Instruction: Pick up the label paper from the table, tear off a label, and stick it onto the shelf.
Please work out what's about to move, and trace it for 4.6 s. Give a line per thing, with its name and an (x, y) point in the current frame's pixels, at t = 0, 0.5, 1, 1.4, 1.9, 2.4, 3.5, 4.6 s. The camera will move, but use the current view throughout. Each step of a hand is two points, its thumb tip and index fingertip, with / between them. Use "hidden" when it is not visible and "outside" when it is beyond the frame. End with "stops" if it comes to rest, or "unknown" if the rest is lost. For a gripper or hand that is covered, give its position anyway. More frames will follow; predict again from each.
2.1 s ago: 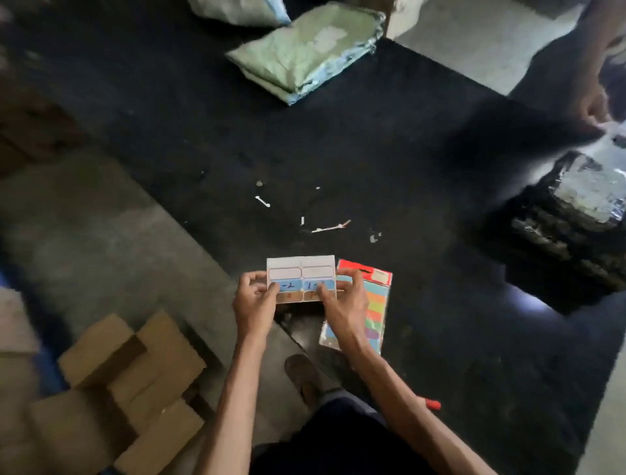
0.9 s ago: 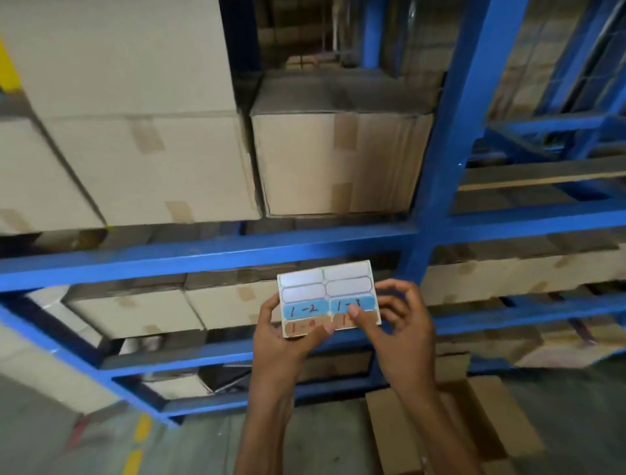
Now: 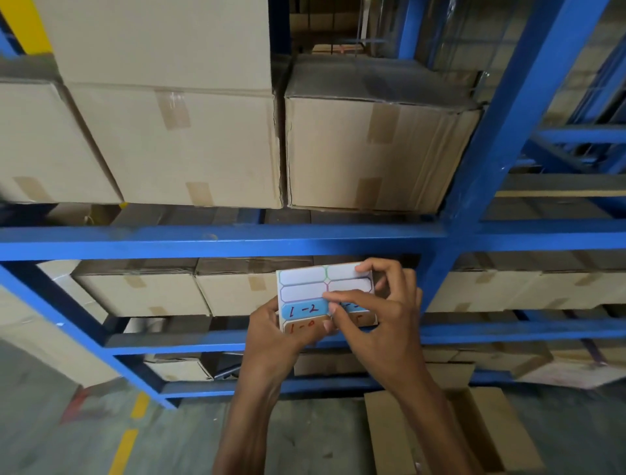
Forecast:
white label sheet: (326, 298) (321, 295) (314, 281) (305, 155) outside outside (243, 9) (250, 50)
blue label marked 1-2: (304, 309) (302, 308) (307, 293) (312, 123) outside outside outside outside
orange label marked 1-4: (303, 324) (299, 320) (288, 248) (278, 182) (223, 34) (214, 31) (207, 53) (216, 92)
blue label marked 1-3: (350, 307) (345, 304) (339, 232) (333, 163) (299, 5) (293, 1) (282, 25) (288, 64)
orange label marked 1-5: (360, 319) (352, 273) (344, 223) (337, 180) (302, 32) (295, 30) (285, 52) (290, 87)
left hand: (331, 325)/(313, 297) (328, 324)/(318, 295) (322, 312)/(312, 283) (309, 191)/(298, 160) (268, 44)/outside (261, 36)/outside (253, 59)/(239, 17) (261, 91)/(243, 46)
right hand: (330, 305)/(331, 289) (322, 306)/(324, 302) (326, 286)/(328, 283) (345, 114)/(333, 110) outside outside outside outside

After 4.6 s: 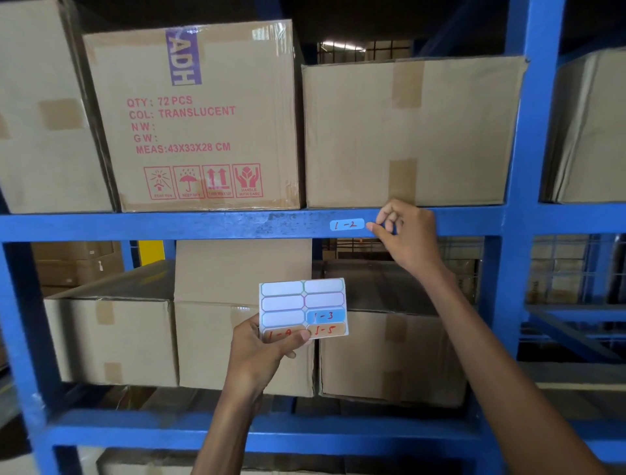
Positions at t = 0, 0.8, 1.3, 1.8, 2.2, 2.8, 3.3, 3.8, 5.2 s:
white label sheet: (303, 309) (306, 314) (301, 315) (308, 320) (309, 331) (294, 357) (275, 386) (269, 390) (277, 399)
orange label marked 1-4: (281, 334) (298, 335) (295, 337) (300, 347) (303, 360) (304, 396) (330, 455) (322, 446) (323, 445)
blue label marked 1-3: (326, 316) (328, 314) (325, 314) (331, 319) (324, 333) (313, 354) (297, 382) (289, 388) (299, 399)
orange label marked 1-5: (327, 330) hidden hidden hidden hidden hidden (301, 395) (295, 400) (302, 414)
left hand: (308, 332)/(299, 307) (289, 320)/(302, 315) (282, 318)/(306, 318) (289, 328)/(308, 326) (288, 340)/(310, 335) (272, 363)/(294, 360) (251, 393)/(271, 388) (243, 398)/(265, 392) (250, 405)/(271, 402)
right hand: (371, 228)/(381, 227) (330, 330)/(328, 317) (314, 343)/(317, 320) (312, 351)/(317, 339) (306, 366)/(297, 348) (307, 399)/(306, 395) (327, 457)/(326, 454) (315, 443)/(328, 443) (314, 441)/(343, 429)

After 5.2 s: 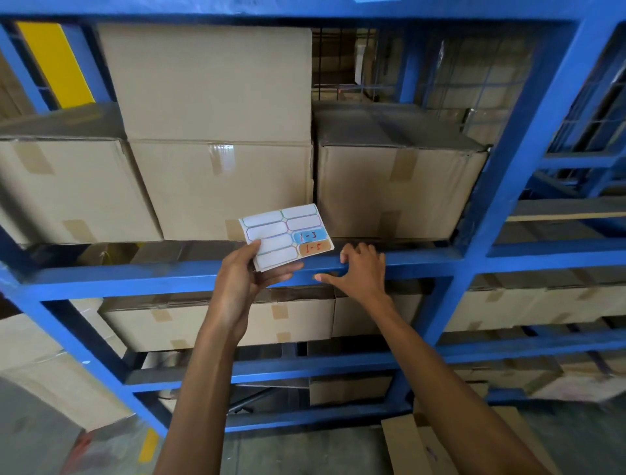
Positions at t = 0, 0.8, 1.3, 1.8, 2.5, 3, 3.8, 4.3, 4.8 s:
white label sheet: (287, 236) (411, 237) (486, 234) (502, 228) (484, 236) (512, 232) outside outside outside
blue label marked 1-3: (310, 235) (436, 246) (513, 242) (524, 238) (509, 246) (568, 240) outside outside outside
orange label marked 1-5: (315, 248) (430, 259) (506, 256) (519, 251) (497, 261) (530, 258) outside outside outside
left hand: (258, 242)/(279, 239) (400, 245)/(404, 239) (500, 256)/(481, 238) (518, 252)/(491, 232) (487, 261)/(479, 239) (516, 256)/(503, 236) outside outside outside
right hand: (317, 274)/(342, 264) (439, 253)/(448, 239) (512, 250)/(508, 231) (525, 246)/(525, 230) (510, 253)/(513, 248) (561, 239)/(568, 237) outside outside outside

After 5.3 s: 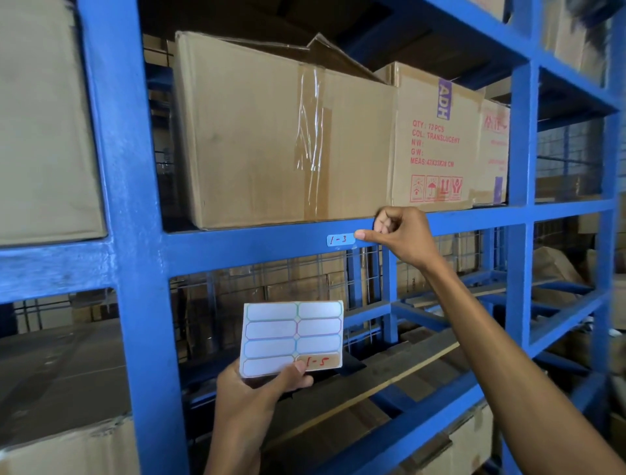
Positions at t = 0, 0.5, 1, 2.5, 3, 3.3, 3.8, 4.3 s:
white label sheet: (292, 338) (284, 350) (278, 356) (250, 393) (255, 419) (260, 436) (277, 456) (284, 452)
orange label marked 1-5: (319, 361) (312, 375) (308, 381) (287, 409) (286, 445) (327, 458) outside outside
left hand: (304, 371)/(292, 347) (299, 386)/(283, 358) (305, 403)/(282, 363) (271, 435)/(255, 399) (252, 429)/(246, 422) (257, 446)/(252, 437) (274, 465)/(270, 454) (280, 462)/(276, 449)
right hand: (355, 235)/(375, 237) (332, 237)/(373, 234) (358, 242)/(371, 239) (311, 407)/(317, 392) (312, 449)/(316, 447) (347, 461)/(351, 462) outside outside/(385, 466)

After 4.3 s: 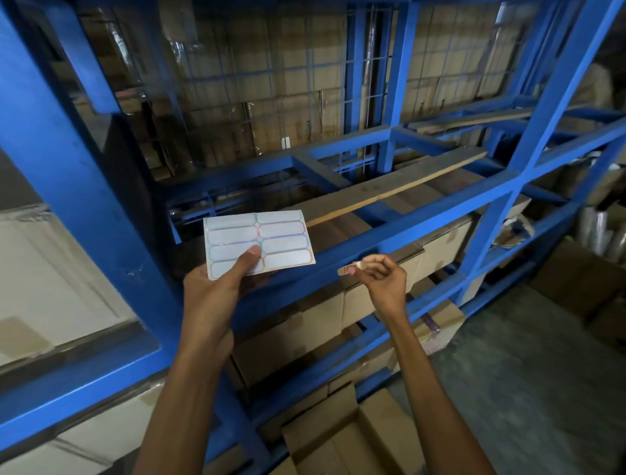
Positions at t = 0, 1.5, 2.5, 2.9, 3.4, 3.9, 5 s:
white label sheet: (258, 244) (261, 262) (256, 287) (296, 343) outside hidden hidden
left hand: (254, 251)/(250, 242) (256, 271)/(252, 262) (252, 295)/(247, 285) (288, 356)/(290, 345) outside outside unknown
right hand: (351, 272)/(362, 261) (347, 268)/(375, 267) (374, 266)/(376, 268) (372, 340)/(355, 344) outside unknown

